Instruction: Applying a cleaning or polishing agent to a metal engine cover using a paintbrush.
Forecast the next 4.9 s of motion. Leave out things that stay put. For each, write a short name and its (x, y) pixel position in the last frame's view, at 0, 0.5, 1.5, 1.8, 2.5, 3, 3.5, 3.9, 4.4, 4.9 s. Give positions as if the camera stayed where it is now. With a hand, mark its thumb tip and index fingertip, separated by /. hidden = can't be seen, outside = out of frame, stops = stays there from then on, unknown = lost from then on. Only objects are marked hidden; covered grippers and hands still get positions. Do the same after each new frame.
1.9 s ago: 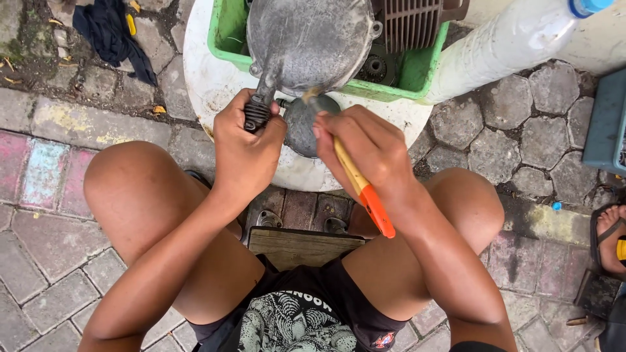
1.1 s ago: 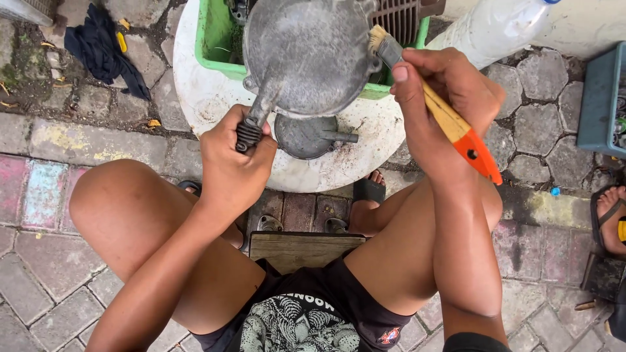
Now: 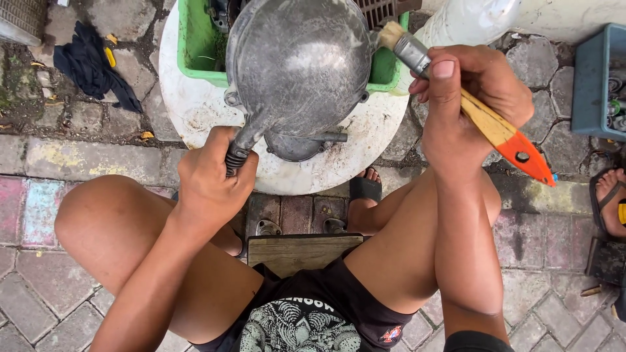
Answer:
round grey metal engine cover with spring lever: (299, 68) (331, 101) (345, 125) (333, 121) (325, 119) (323, 123) (322, 123) (316, 99) (299, 61) (221, 46)
wooden paintbrush with orange tip: (469, 106) (468, 106) (440, 97) (395, 127) (370, 144) (372, 132) (415, 130) (408, 147) (383, 167) (372, 130)
left hand: (248, 150)/(239, 143) (262, 161)/(262, 151) (260, 165)/(285, 169) (265, 162)/(290, 162) (264, 157)/(282, 160) (252, 161)/(273, 167) (239, 167)/(264, 165) (267, 162)/(259, 156) (268, 155)/(269, 154) (260, 146)/(256, 144)
right hand: (448, 57)/(439, 63) (445, 58)/(431, 67) (386, 61)/(380, 104) (336, 103)/(361, 143) (318, 114)/(341, 141) (325, 92)/(341, 117) (358, 89)/(374, 113) (363, 107)/(374, 108) (338, 141)/(352, 148) (332, 96)/(336, 88)

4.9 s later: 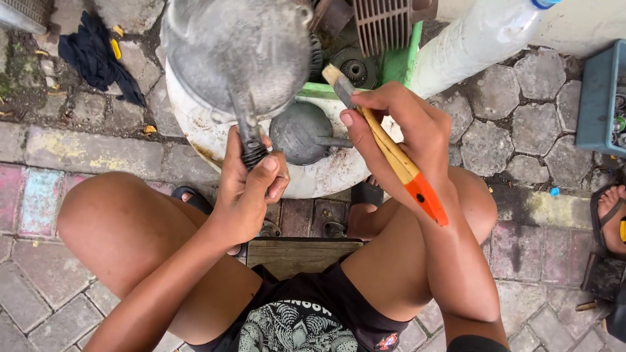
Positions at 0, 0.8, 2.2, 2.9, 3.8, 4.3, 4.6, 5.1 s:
round grey metal engine cover with spring lever: (241, 54) (298, 68) (331, 87) (305, 77) (317, 85) (313, 84) (316, 89) (309, 79)
wooden paintbrush with orange tip: (389, 149) (400, 141) (443, 41) (417, 98) (465, 53) (457, 48) (446, 52) (444, 52)
left hand: (273, 157)/(268, 153) (303, 185)/(296, 166) (309, 180)/(297, 159) (259, 134)/(271, 156) (264, 128)/(270, 150) (259, 130)/(268, 151) (260, 135)/(267, 157) (252, 127)/(263, 151)
right hand: (350, 112)/(355, 104) (360, 99)/(370, 108) outside/(411, 40) (346, 88)/(374, 102) (397, 43)/(413, 74) (390, 38)/(400, 67) (392, 28)/(406, 43) (392, 33)/(396, 36)

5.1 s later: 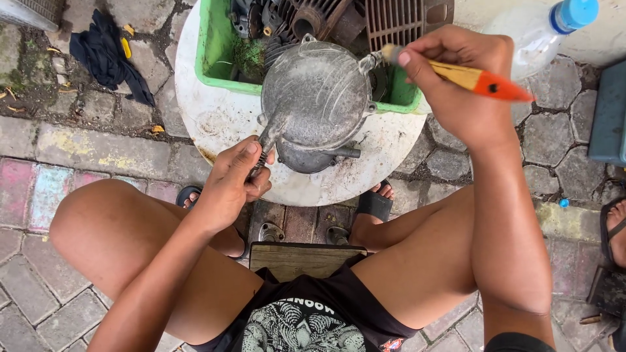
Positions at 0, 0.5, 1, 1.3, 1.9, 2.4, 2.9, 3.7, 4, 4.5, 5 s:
round grey metal engine cover with spring lever: (315, 96) (311, 90) (320, 95) (326, 105) (300, 86) (236, 41) (263, 59) (253, 76) (249, 73) (224, 77) (239, 81)
wooden paintbrush with orange tip: (456, 74) (472, 72) (460, 70) (458, 81) (398, 129) (388, 82) (411, 81) (337, 97) (304, 170) (287, 204) (320, 198)
left hand: (257, 144)/(267, 167) (243, 135)/(258, 161) (258, 144)/(252, 165) (268, 153)/(271, 172) (251, 122)/(266, 145) (212, 97)/(220, 142) (243, 129)/(248, 177) (258, 135)/(279, 154) (259, 143)/(269, 152) (248, 134)/(274, 153) (247, 149)/(274, 172)
right hand: (402, 53)/(406, 57) (406, 56)/(414, 51) (392, 52)/(401, 49) (389, 68)/(395, 71) (339, 113)/(347, 116) (332, 43)/(321, 65) (366, 5)/outside (293, 70)/(313, 61) (251, 184)/(262, 178) (260, 203)/(260, 196) (287, 201)/(276, 201)

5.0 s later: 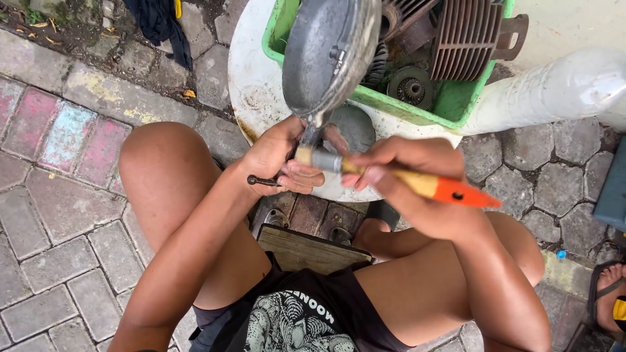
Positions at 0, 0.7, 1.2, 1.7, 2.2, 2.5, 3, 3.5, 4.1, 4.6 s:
round grey metal engine cover with spring lever: (329, 54) (336, 59) (338, 65) (319, 76) (310, 77) (316, 77) (319, 77) (326, 70) (337, 68) (340, 74)
wooden paintbrush with orange tip: (399, 178) (404, 182) (419, 195) (434, 199) (433, 200) (440, 186) (435, 170) (420, 186) (377, 217) (377, 225)
left hand: (313, 123)/(337, 150) (312, 119)/(374, 135) (310, 132)/(385, 138) (309, 149)/(308, 189) (305, 141)/(293, 193) (295, 159)/(291, 159) (302, 145)/(292, 188) (319, 129)/(379, 135) (328, 150)/(324, 121) (303, 130)/(320, 157)
right hand: (365, 174)/(352, 172) (371, 174)/(373, 182) (383, 185)/(376, 182) (395, 188)/(389, 185) (392, 190)/(385, 182) (410, 175)/(403, 161) (407, 168)/(412, 148) (389, 174)/(389, 167) (342, 211)/(342, 207) (343, 207)/(348, 206)

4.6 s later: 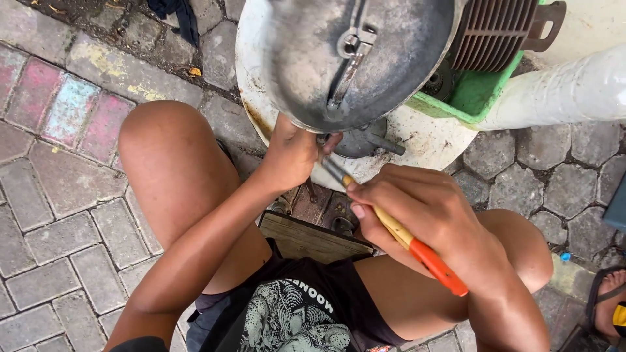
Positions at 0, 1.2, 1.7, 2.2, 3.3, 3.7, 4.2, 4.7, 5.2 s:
round grey metal engine cover with spring lever: (358, 54) (350, 56) (373, 54) (393, 61) (384, 46) (375, 43) (358, 41) (379, 57) (379, 60)
wooden paintbrush with orange tip: (389, 223) (367, 195) (381, 204) (422, 206) (421, 198) (421, 203) (412, 198) (418, 197) (418, 219)
left hand: (313, 114)/(329, 145) (310, 88)/(300, 127) (287, 104)/(315, 149) (330, 151)/(336, 151) (318, 101)/(350, 100) (318, 107)/(330, 156) (336, 100)/(349, 122) (341, 100)/(354, 128) (345, 101)/(377, 152)
right hand: (353, 201)/(358, 200) (337, 182)/(340, 178) (346, 195)/(350, 190) (385, 188)/(387, 190) (390, 184)/(390, 182) (391, 190)/(388, 180) (384, 187)/(384, 174) (389, 181)/(390, 175) (381, 206)/(387, 209)

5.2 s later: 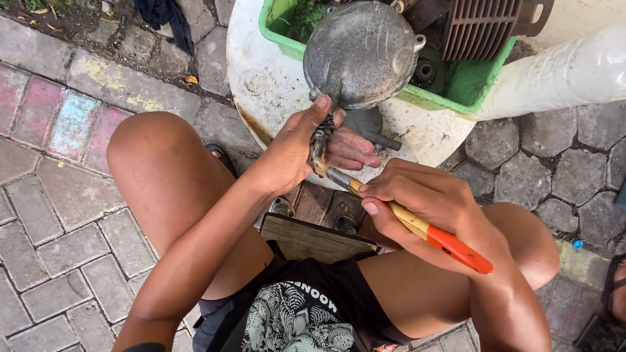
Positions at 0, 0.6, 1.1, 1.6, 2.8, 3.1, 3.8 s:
round grey metal engine cover with spring lever: (359, 57) (338, 49) (323, 47) (360, 54) (394, 67) (402, 82) (379, 87)
wooden paintbrush with orange tip: (403, 215) (397, 217) (397, 221) (397, 228) (431, 214) (424, 213) (410, 199)
left hand: (327, 100)/(365, 149) (313, 89)/(335, 111) (289, 80)/(311, 101) (312, 103)/(323, 147) (345, 156)/(331, 165) (355, 162)/(338, 157) (338, 135)/(348, 151)
right hand: (365, 204)/(373, 207) (360, 207)/(363, 202) (362, 208)/(365, 203) (364, 220)/(362, 216) (397, 198)/(394, 198) (395, 190)/(395, 192) (380, 177)/(376, 178)

